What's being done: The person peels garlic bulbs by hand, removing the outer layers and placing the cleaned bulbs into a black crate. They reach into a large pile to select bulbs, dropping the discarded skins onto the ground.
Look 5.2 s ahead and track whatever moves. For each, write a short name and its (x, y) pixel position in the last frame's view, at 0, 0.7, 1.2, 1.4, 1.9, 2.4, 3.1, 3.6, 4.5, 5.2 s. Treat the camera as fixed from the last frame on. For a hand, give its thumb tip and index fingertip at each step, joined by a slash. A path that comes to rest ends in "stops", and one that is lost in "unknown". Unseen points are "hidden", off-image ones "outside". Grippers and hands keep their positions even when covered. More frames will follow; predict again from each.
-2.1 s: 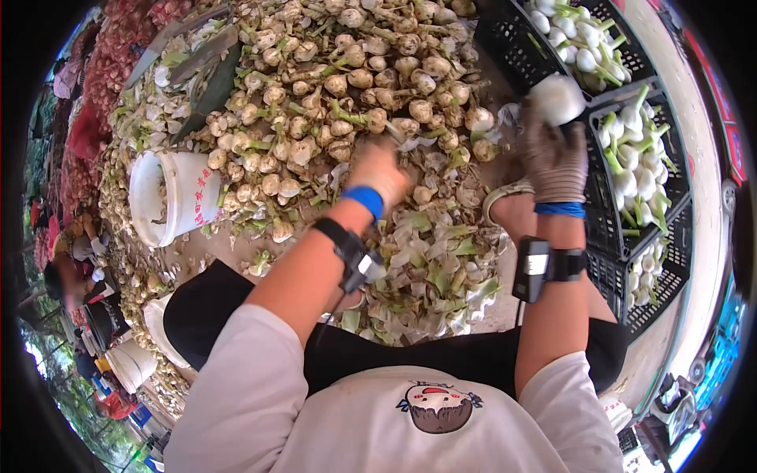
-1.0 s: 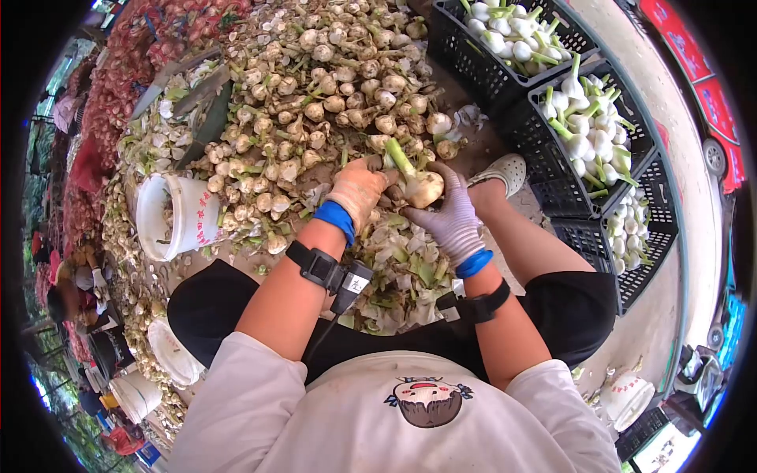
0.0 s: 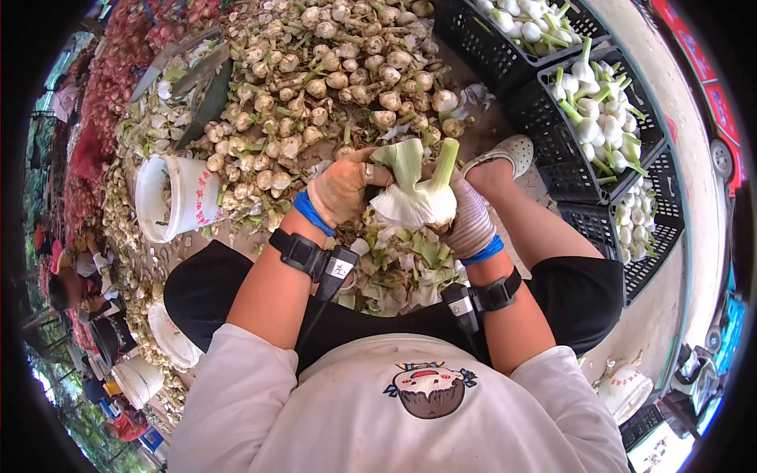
garlic bulb: (434, 203) (445, 190) hidden hidden hidden hidden hidden hidden hidden hidden
garlic bulb: hidden hidden hidden (389, 178) (402, 182) (425, 196) (433, 185) (498, 159) hidden hidden
garlic bulb: (345, 154) (345, 154) (345, 154) (345, 154) (345, 154) (345, 154) (345, 154) (345, 154) (423, 182) (428, 182)
left hand: (389, 174)/(409, 158) (393, 185)/(407, 164) (372, 200)/(379, 189) (386, 192)/(401, 180) (400, 174)/(396, 173) (415, 201)/(415, 184) (407, 184)/(412, 166) (410, 210)/(392, 190) (392, 178)/(401, 167) (407, 177)/(405, 162)
right hand: (450, 163)/(419, 160) (455, 162)/(431, 164) (522, 69)/(485, 66) (414, 154)/(422, 143) (406, 199)/(412, 164) (447, 170)/(443, 167) (443, 165)/(431, 168) (501, 152)/(480, 142) (415, 198)/(433, 161) (421, 191)/(436, 159)

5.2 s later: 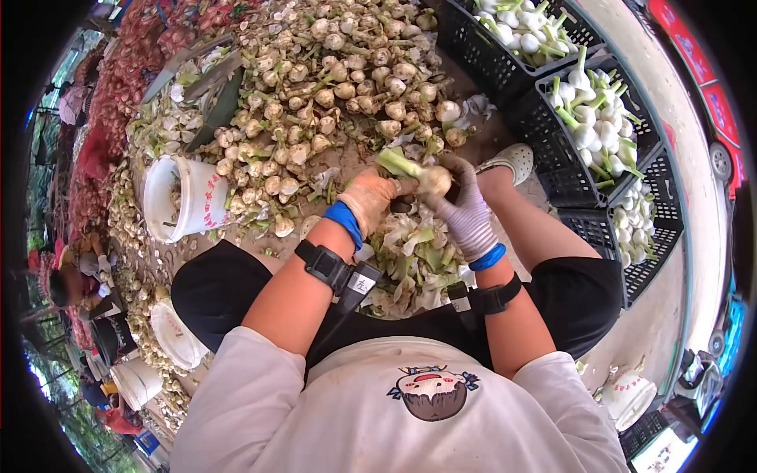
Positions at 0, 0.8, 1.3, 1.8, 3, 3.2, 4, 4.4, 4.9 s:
garlic bulb: (433, 181) (444, 188) (439, 187) (454, 180) (526, 13) hidden hidden hidden hidden
garlic bulb: hidden hidden hidden hidden (299, 152) (352, 146) (430, 186) (431, 206) (432, 179)
left hand: (413, 178)/(410, 165) (396, 164)/(395, 162) (408, 168)/(403, 168) (424, 215)/(429, 209) (299, 163)/(295, 151) (350, 152)/(348, 143) (414, 181)/(417, 169) (391, 172)/(383, 149) (398, 205)/(401, 200)
right hand: (426, 190)/(440, 161) (462, 157)/(439, 174) (451, 166)/(429, 175) (476, 158)/(453, 162) (482, 68)/(464, 70) (378, 130)/(381, 141) (433, 177)/(421, 175) (446, 167)/(417, 175) (439, 159)/(431, 161)

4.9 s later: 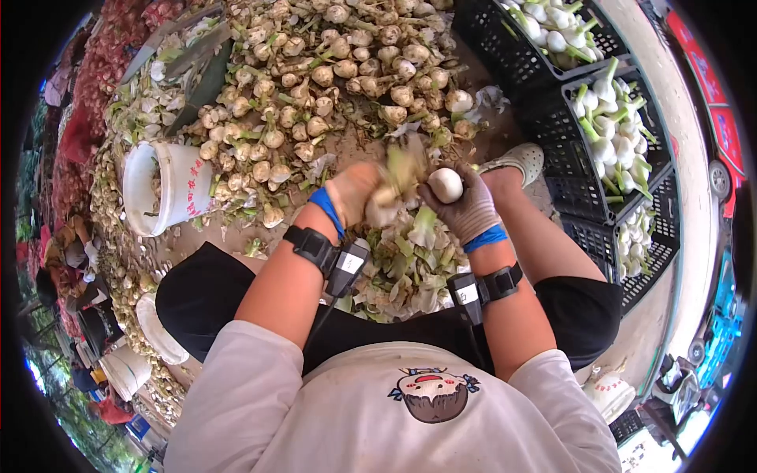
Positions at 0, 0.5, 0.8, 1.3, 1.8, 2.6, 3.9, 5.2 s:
garlic bulb: (304, 151) (311, 144) (393, 157) (433, 203) (454, 199) (458, 203) hidden hidden
garlic bulb: (316, 127) (316, 127) (316, 127) (316, 127) (316, 127) (316, 127) (436, 180) (444, 197)
left hand: (403, 207)/(406, 199) (319, 156)/(309, 145) (390, 147)/(388, 149) (426, 200)/(416, 192) (439, 205)/(423, 188) (430, 215)/(428, 191) (431, 148)/(423, 150) (456, 223)/(447, 198)
right hand: (455, 163)/(445, 164) (415, 125)/(419, 116) (393, 171)/(404, 131) (432, 227)/(439, 182) (455, 211)/(461, 173) (475, 180)/(456, 185) (426, 190)/(446, 154) (464, 191)/(464, 175)

